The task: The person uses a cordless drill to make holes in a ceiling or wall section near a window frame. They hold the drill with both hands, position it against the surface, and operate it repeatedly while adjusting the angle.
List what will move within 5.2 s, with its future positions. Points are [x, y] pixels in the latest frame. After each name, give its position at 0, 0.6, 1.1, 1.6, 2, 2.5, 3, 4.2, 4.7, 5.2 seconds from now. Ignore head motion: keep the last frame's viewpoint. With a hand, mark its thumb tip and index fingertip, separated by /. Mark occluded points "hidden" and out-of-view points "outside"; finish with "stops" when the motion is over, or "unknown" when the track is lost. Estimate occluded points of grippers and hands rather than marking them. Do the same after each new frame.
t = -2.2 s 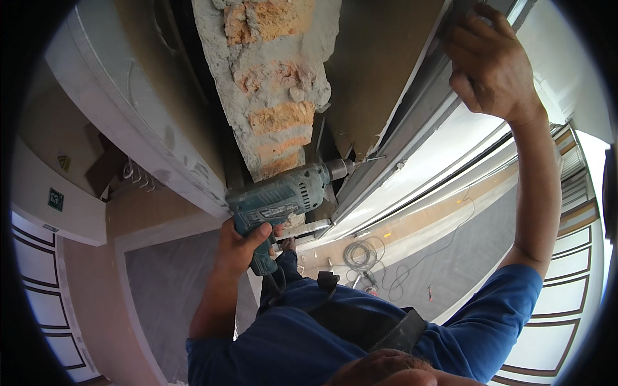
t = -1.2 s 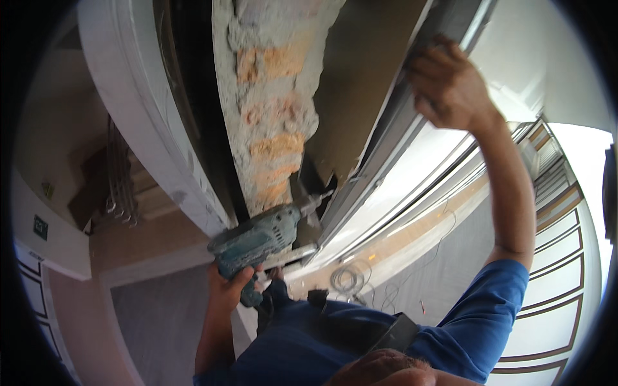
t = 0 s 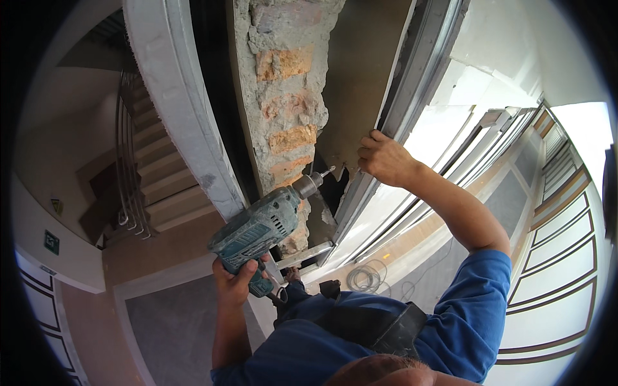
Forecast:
teal electric drill: [258, 230] [258, 230] [260, 229] [265, 231] [264, 232] [265, 232] [263, 235] [255, 245] [248, 260] [254, 245]
long metal screw: hidden [362, 145] [382, 159] [381, 186] [378, 191] [384, 196] [383, 197] [364, 231] hidden hidden
left hand: [255, 259]/[252, 242] [255, 259]/[252, 241] [257, 258]/[252, 238] [259, 259]/[255, 241] [258, 259]/[254, 241] [261, 259]/[258, 241] [257, 260]/[254, 244] [251, 270]/[244, 252] [244, 286]/[231, 269] [251, 271]/[244, 252]
right hand: [369, 170]/[368, 167] [357, 151]/[351, 151] [396, 150]/[377, 142] [391, 180]/[381, 170] [390, 186]/[384, 183] [399, 193]/[392, 196] [399, 199]/[394, 194] [368, 229]/[366, 225] [338, 250]/[337, 246] [359, 233]/[353, 230]

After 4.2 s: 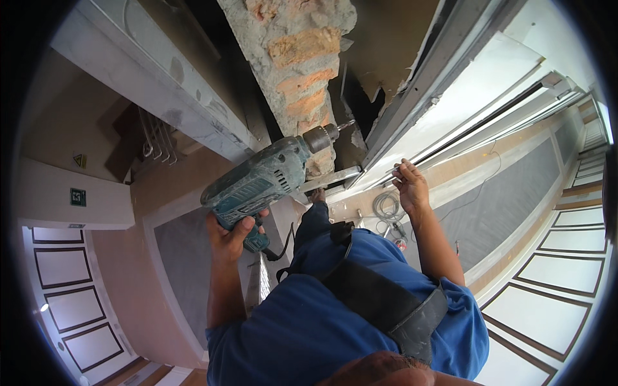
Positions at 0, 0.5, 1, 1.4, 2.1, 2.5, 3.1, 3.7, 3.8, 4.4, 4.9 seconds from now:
teal electric drill: [259, 183] [254, 197] [256, 184] [234, 174] [168, 140] [187, 129] [149, 142] [136, 120] [134, 125] [119, 172] [125, 150]
left hand: [252, 216]/[247, 192] [247, 230]/[235, 208] [250, 218]/[246, 192] [224, 219]/[227, 182] [175, 224]/[157, 159] [191, 214]/[157, 150] [158, 216]/[145, 156] [148, 205]/[148, 143] [149, 216]/[154, 148] [162, 251]/[160, 185] [156, 229]/[164, 160]
right hand: [402, 165]/[400, 160] [366, 179]/[366, 174] [391, 167]/[385, 161] [419, 145]/[414, 136] unknown

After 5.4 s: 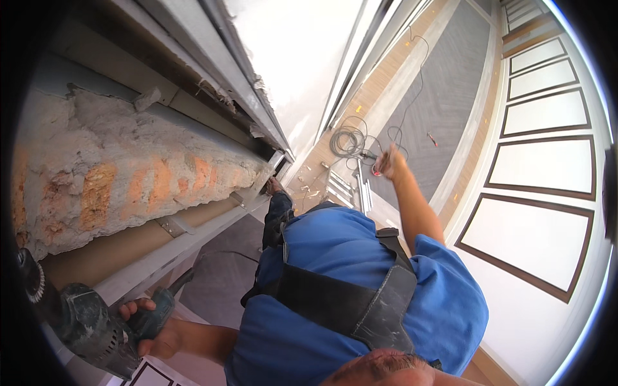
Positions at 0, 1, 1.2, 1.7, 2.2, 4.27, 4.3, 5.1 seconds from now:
teal electric drill: [95, 330] [91, 323] [103, 314] [111, 255] [113, 259] [175, 335] [176, 334] [213, 303]
left hand: [140, 357]/[111, 318] [131, 343]/[101, 311] [143, 331]/[109, 308] [149, 283]/[115, 291] [148, 286]/[118, 290] [210, 364]/[181, 339] [212, 364]/[181, 339] [237, 334]/[196, 321]
right hand: [392, 142]/[383, 152] [453, 145]/[450, 146] [478, 79]/[476, 72] unknown

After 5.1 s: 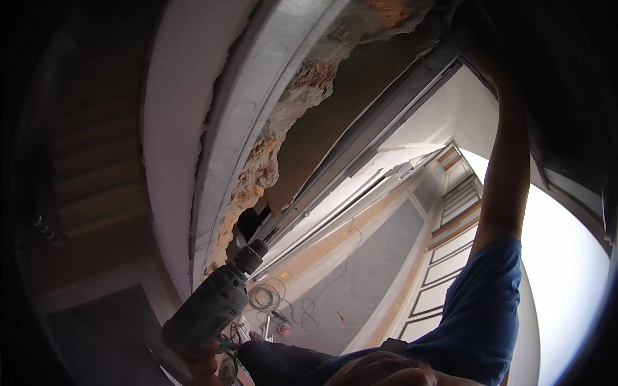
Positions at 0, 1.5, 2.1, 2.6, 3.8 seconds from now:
teal electric drill: [209, 307] [274, 255] [312, 227] [331, 146] [363, 174]
left hand: [214, 341]/[169, 319] [270, 297]/[239, 267] [305, 266]/[284, 241] [335, 204]/[300, 164] [357, 219]/[339, 184]

